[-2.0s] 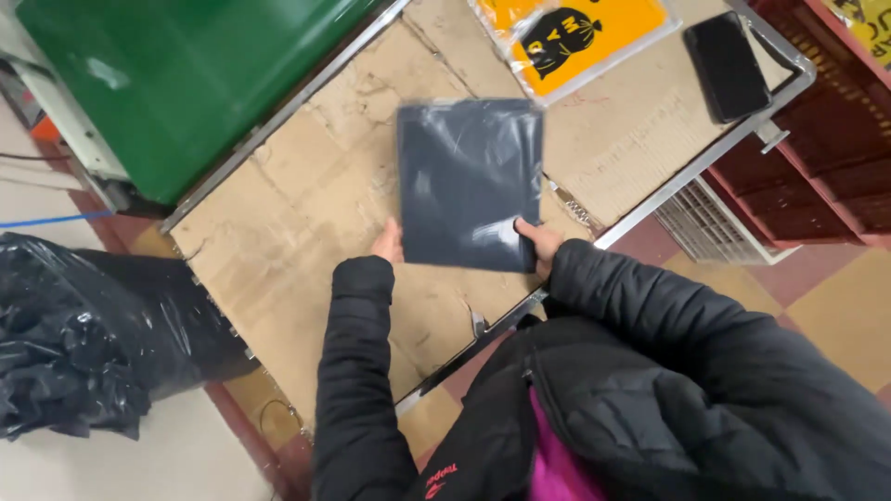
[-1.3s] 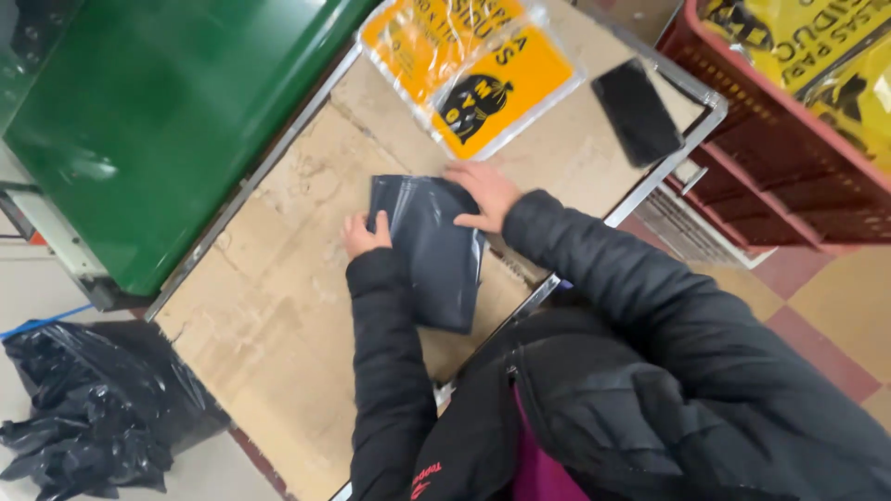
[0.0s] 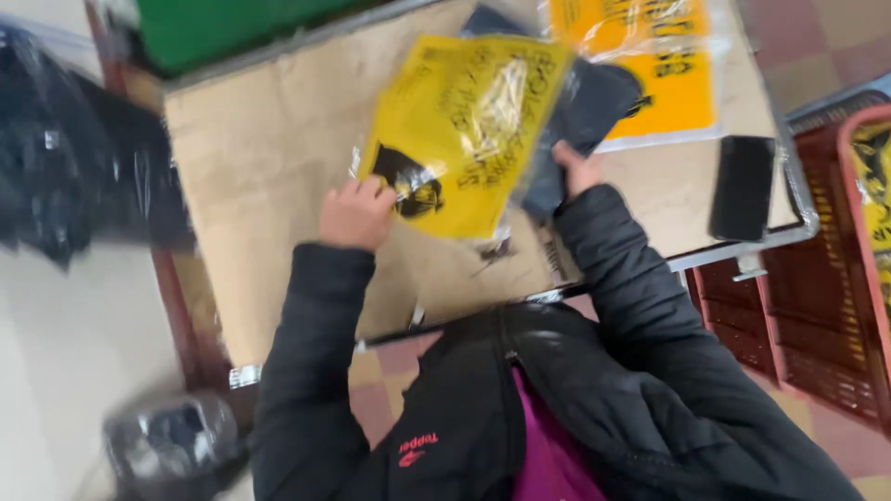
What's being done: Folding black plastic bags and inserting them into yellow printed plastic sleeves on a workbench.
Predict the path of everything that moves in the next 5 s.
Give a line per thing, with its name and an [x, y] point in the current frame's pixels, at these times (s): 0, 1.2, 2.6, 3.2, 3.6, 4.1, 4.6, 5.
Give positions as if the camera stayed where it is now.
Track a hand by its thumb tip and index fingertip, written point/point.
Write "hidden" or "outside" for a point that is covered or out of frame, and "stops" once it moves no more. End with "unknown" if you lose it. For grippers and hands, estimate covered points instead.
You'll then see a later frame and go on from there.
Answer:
black plastic bag: [578, 111] [414, 241] hidden hidden hidden hidden hidden hidden
yellow printed plastic sleeve: [459, 136] [342, 117] [436, 222] outside outside stops
left hand: [387, 204]/[387, 202] [330, 216]/[325, 207] [447, 315]/[472, 307] [464, 221]/[476, 207] [443, 232]/[446, 223] [432, 200]/[438, 199] [402, 100]/[407, 100] [410, 68]/[415, 69]
right hand: [561, 148]/[557, 139] [489, 276]/[498, 295] [480, 297]/[462, 245] outside [628, 211]/[627, 198] [512, 203]/[512, 176] [510, 188]/[521, 160] [515, 187]/[526, 159]

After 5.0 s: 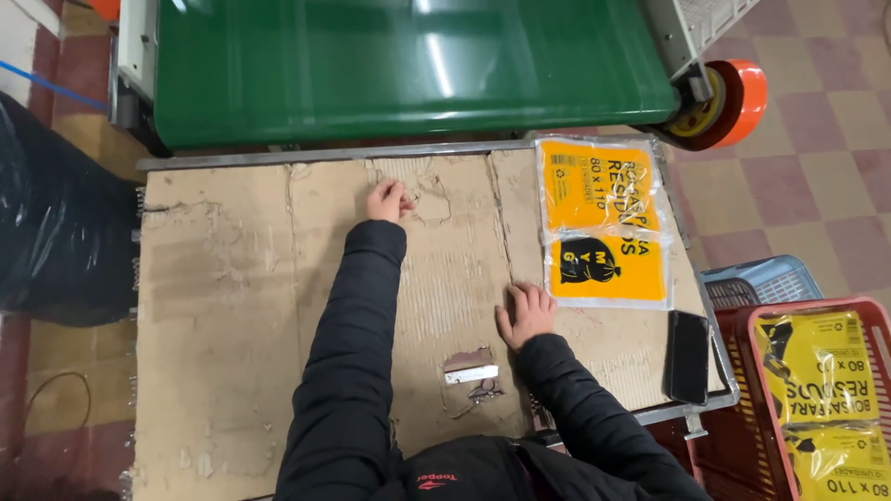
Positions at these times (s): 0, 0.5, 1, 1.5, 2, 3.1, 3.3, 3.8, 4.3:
black plastic bag: hidden hidden [386, 45] [391, 234] [421, 315] [400, 286] [396, 288] [395, 291] [413, 327]
left hand: [400, 182]/[404, 184] [396, 172]/[398, 177] [345, 176]/[362, 172] [329, 445]/[319, 429] [252, 225]/[248, 187] [423, 295]/[404, 257] [416, 299]/[401, 262] [309, 190]/[326, 195] [269, 247]/[259, 244]
right hand: [497, 308]/[510, 284] [496, 307]/[508, 283] [496, 305]/[509, 283] [530, 292]/[580, 268] [593, 320]/[578, 324] [454, 326]/[444, 304] [475, 235]/[485, 219] [498, 176]/[501, 170] [557, 259]/[549, 256]

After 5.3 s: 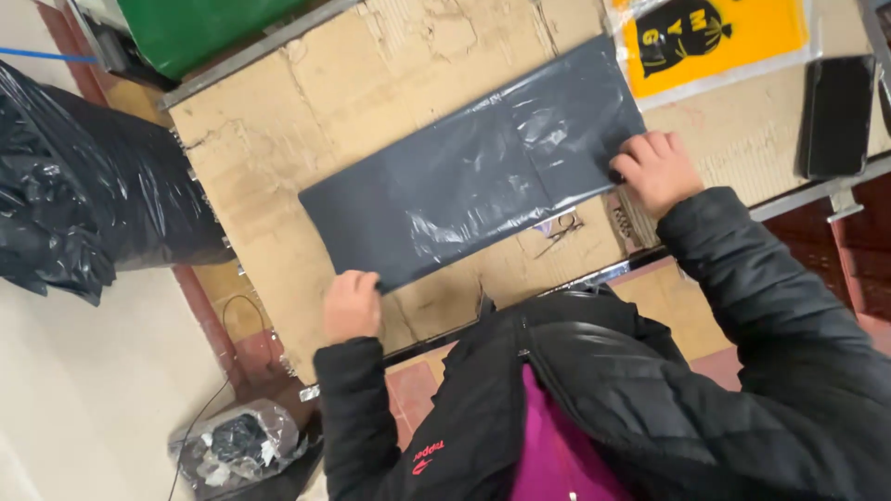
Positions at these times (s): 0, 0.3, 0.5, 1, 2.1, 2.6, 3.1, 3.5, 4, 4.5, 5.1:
black plastic bag: [476, 164] [489, 171] [491, 162] [495, 196] [538, 211] [555, 236] [573, 212] [676, 69] [682, 226] [591, 192] [627, 225]
yellow printed plastic sleeve: [710, 28] [710, 28] [710, 28] [710, 28] [710, 28] outside outside [569, 158] [453, 114] [425, 117] [418, 126]
left hand: [376, 289]/[372, 275] [472, 206]/[458, 171] [433, 211]/[402, 172] [475, 315]/[463, 306] [483, 151]/[468, 144] [644, 122]/[644, 98] [672, 62]/[669, 56] [481, 257]/[480, 261] [491, 197]/[481, 187] [464, 224]/[452, 212] [455, 210]/[452, 201]
right hand: [624, 181]/[619, 162] [471, 218]/[467, 173] [526, 169]/[528, 122] [495, 289]/[475, 269] [587, 178]/[617, 112] [585, 237]/[575, 221] [625, 207]/[611, 185] [690, 126]/[704, 93] [757, 269]/[757, 241] [647, 227]/[643, 206] [710, 237]/[692, 236]

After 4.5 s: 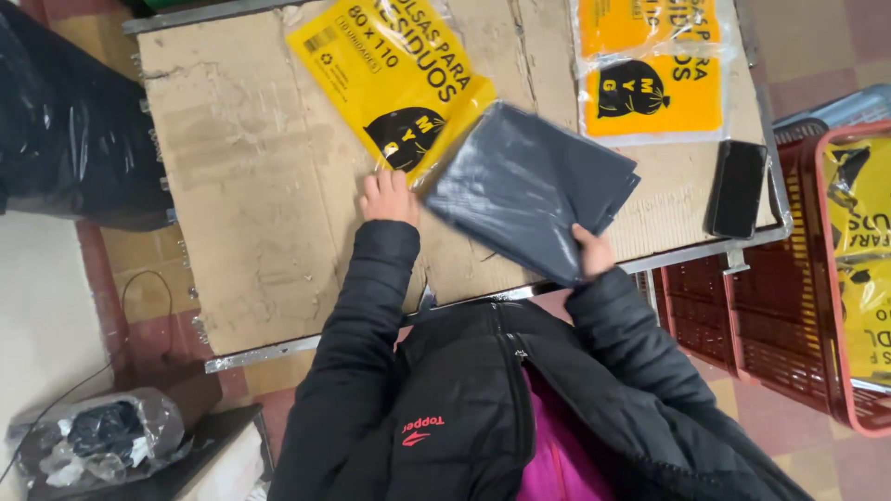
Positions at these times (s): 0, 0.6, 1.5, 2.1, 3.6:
black plastic bag: [532, 188] [556, 227] [537, 222] [513, 204] hidden
yellow printed plastic sleeve: [394, 77] [385, 87] [349, 89] [351, 88] [489, 185]
left hand: [411, 196]/[402, 180] [404, 182]/[403, 172] [405, 184]/[398, 177] [404, 195]/[396, 187] [449, 288]/[463, 283]
right hand: [576, 224]/[573, 207] [622, 244]/[608, 243] [603, 227]/[591, 230] [573, 215]/[573, 218] [553, 235]/[561, 210]

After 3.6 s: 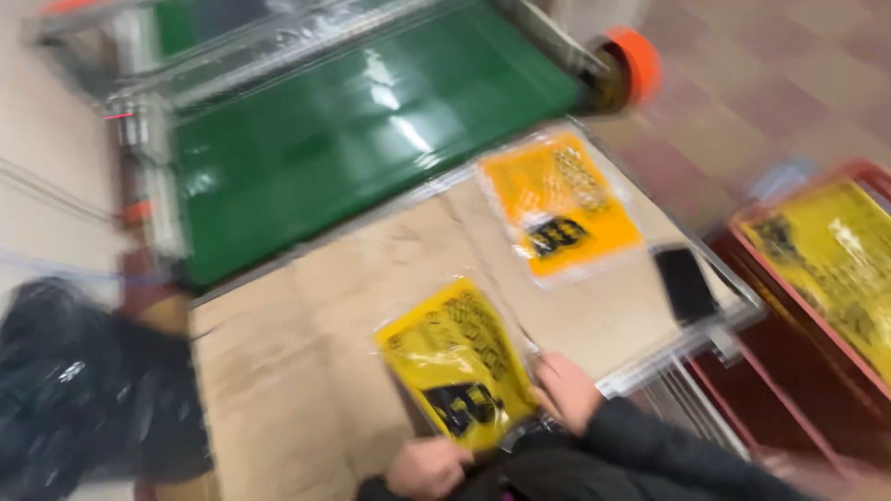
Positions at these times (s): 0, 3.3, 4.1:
yellow printed plastic sleeve: [457, 365] hidden [837, 273]
black plastic bag: hidden [414, 345] [408, 270]
left hand: [455, 469]/[464, 460] [414, 481]/[411, 437] [319, 301]/[289, 294]

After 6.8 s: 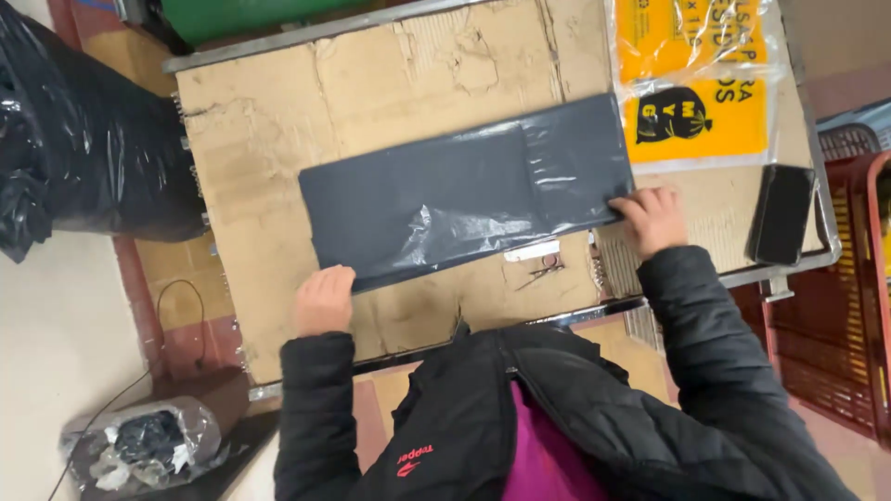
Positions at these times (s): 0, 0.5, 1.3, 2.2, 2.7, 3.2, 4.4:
black plastic bag: [469, 192] [477, 197] [503, 202] [564, 236] [576, 269] [509, 115] [535, 214]
yellow printed plastic sleeve: [693, 77] [693, 77] [693, 77] [693, 77] [688, 77] [640, 194] [389, 150]
left hand: [347, 278]/[349, 268] [435, 252]/[407, 204] [430, 204]/[427, 229] [655, 164]/[652, 158] [656, 143]/[655, 142] [526, 257]/[526, 258] [429, 254]/[421, 240]
right hand: [630, 212]/[615, 196] [521, 197]/[539, 153] [533, 262]/[518, 263] [597, 246]/[595, 226] [598, 286]/[587, 265] [617, 184]/[614, 173] [580, 252]/[570, 246]

